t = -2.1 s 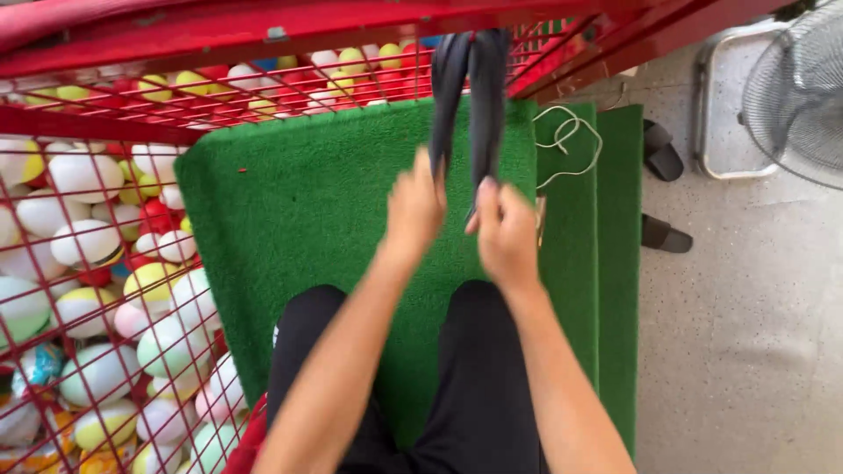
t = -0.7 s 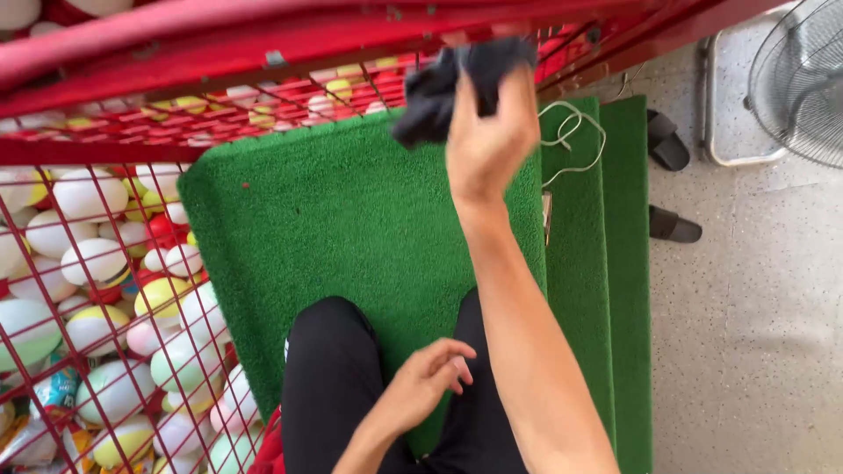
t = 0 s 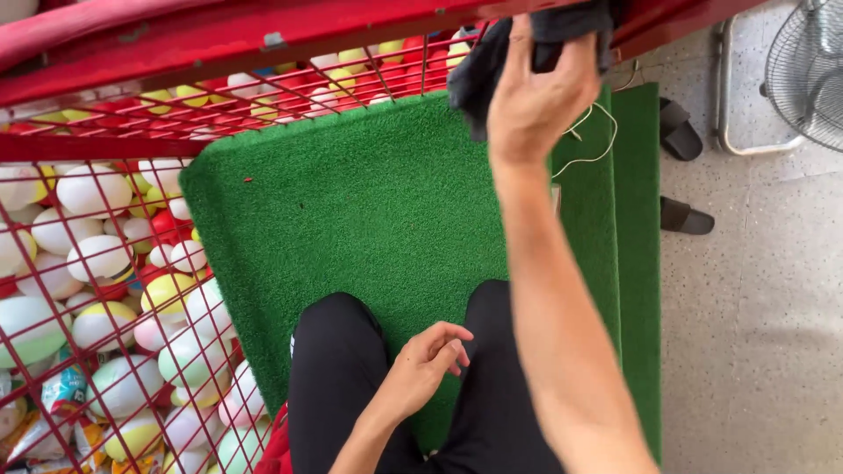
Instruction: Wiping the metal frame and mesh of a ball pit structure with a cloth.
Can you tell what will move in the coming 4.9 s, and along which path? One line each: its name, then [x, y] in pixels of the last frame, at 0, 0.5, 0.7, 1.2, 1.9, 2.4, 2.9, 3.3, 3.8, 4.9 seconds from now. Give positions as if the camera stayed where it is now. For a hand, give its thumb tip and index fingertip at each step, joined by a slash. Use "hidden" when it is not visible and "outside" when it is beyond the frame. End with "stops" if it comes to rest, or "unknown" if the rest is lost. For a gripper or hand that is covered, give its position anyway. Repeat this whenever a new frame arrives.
dark grey cloth: [520, 50] [533, 54] [531, 76] [515, 85] [517, 111] [507, 90] [543, 55] [502, 90] [474, 165] [492, 105]
left hand: [459, 343]/[470, 340] [446, 349]/[458, 346] [442, 337]/[455, 333] [452, 317]/[467, 316] [476, 344]/[486, 329] [473, 353]/[484, 342] [474, 351]/[490, 335] [473, 360]/[494, 346] [474, 336]/[487, 320] [491, 112]/[490, 83]
right hand: [513, 10]/[542, 7] [543, 16]/[559, 14] [540, 69]/[564, 53] [532, 70]/[548, 52] [544, 85]/[543, 74] [537, 64]/[518, 56] [528, 81]/[524, 78] [503, 88]/[507, 54] [475, 177]/[484, 146] [488, 235]/[489, 222]

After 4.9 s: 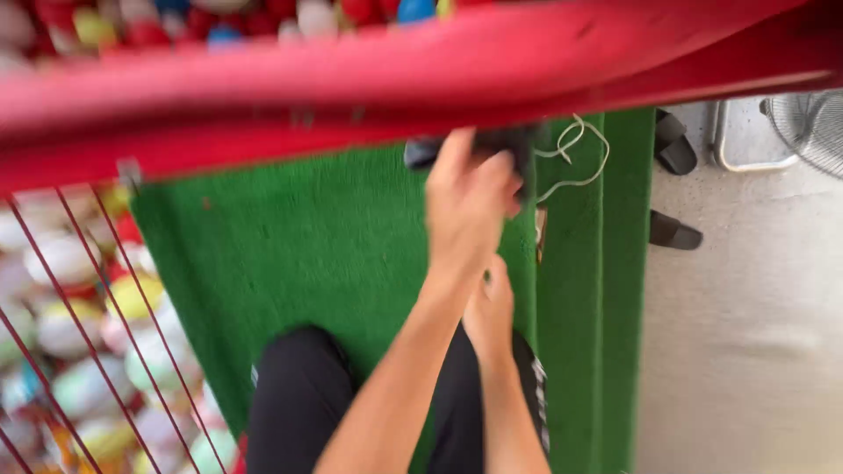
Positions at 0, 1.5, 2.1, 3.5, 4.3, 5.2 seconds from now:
dark grey cloth: [485, 147] [448, 256] [503, 139] [478, 106] [482, 92] [451, 186]
left hand: [484, 158]/[484, 121] [409, 256]/[392, 214] [394, 328]/[385, 309] [404, 316]/[413, 301] [456, 87]/[461, 80] [429, 195]/[417, 204]
right hand: [477, 268]/[478, 252] [477, 260]/[478, 261] [541, 129]/[546, 116] [497, 83]/[482, 105] [477, 101]/[474, 84] [455, 239]/[471, 244]

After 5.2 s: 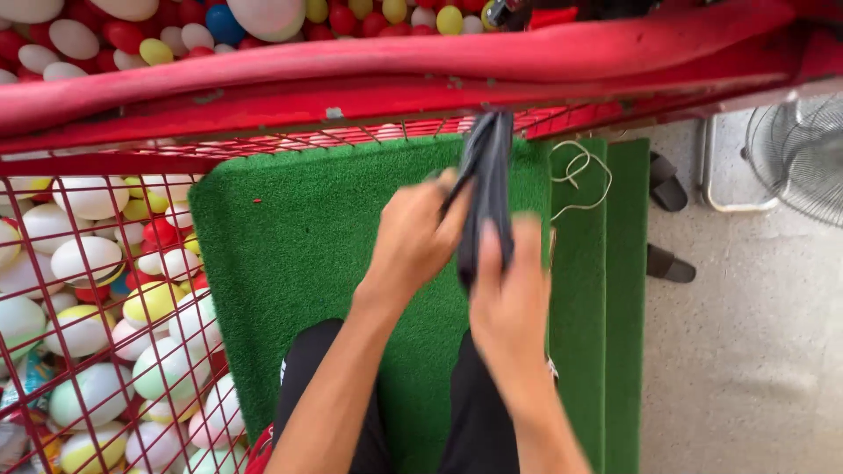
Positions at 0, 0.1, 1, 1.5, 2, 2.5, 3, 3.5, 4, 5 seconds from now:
dark grey cloth: [487, 191] [498, 217] [480, 167] [460, 152] [475, 143] [474, 132] [476, 199] [471, 188] [443, 146] [468, 176]
left hand: [468, 198]/[454, 207] [482, 168]/[467, 187] [451, 167]/[444, 173] [417, 226]/[414, 243] [421, 220]/[417, 225] [419, 227]/[417, 233] [451, 210]/[442, 185] [404, 330]/[412, 325] [413, 336]/[415, 329] [441, 182]/[423, 175]
right hand: [491, 234]/[502, 241] [504, 267]/[514, 265] [468, 236]/[481, 236] [480, 152]/[502, 151] [507, 108]/[534, 105] [505, 102]/[534, 105] [466, 235]/[464, 225] [463, 174]/[486, 160] [478, 113]/[453, 107] [475, 201]/[490, 215]

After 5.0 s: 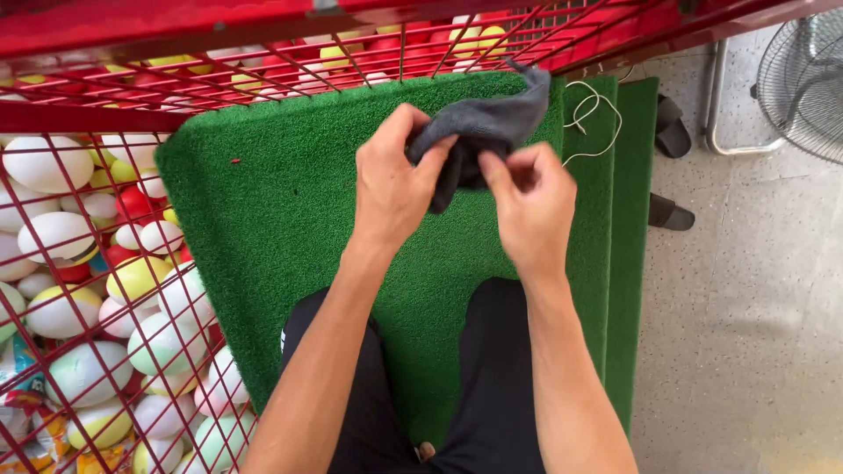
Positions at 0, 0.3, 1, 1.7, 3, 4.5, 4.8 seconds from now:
dark grey cloth: [481, 129] [463, 166] [406, 117] [435, 75] [448, 89] [463, 60] [458, 82]
left hand: [451, 136]/[430, 129] [434, 143]/[416, 142] [520, 28]/[501, 33] [474, 91]/[477, 53] [444, 126]/[420, 105] [474, 72]/[467, 29] [437, 122]/[406, 83]
right hand: [488, 158]/[505, 174] [514, 174]/[530, 169] [461, 210]/[469, 195] [476, 102]/[490, 82] [475, 43]/[473, 40] [490, 19]/[483, 36] [531, 99]/[537, 91]

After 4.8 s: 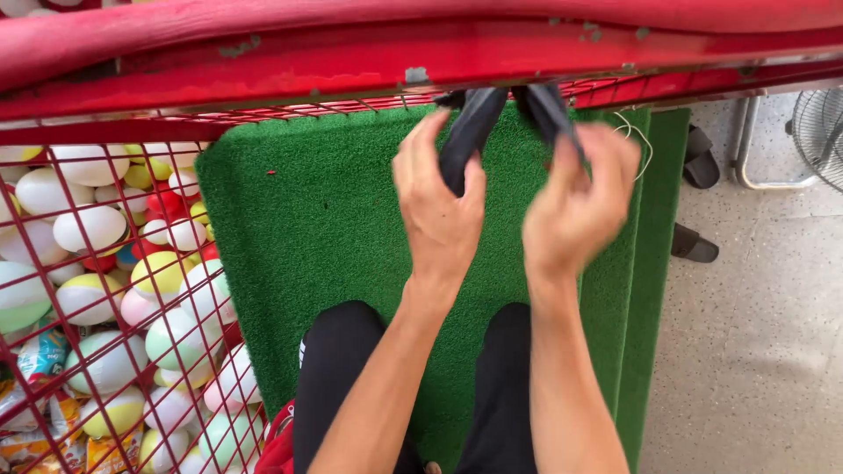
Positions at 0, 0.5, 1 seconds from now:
dark grey cloth: [494, 116] [473, 151] [491, 117]
left hand: [469, 154]/[441, 114] [430, 240]/[437, 237] [432, 195]/[430, 177]
right hand: [567, 137]/[573, 129] [509, 179]/[505, 184] [499, 183]/[499, 183]

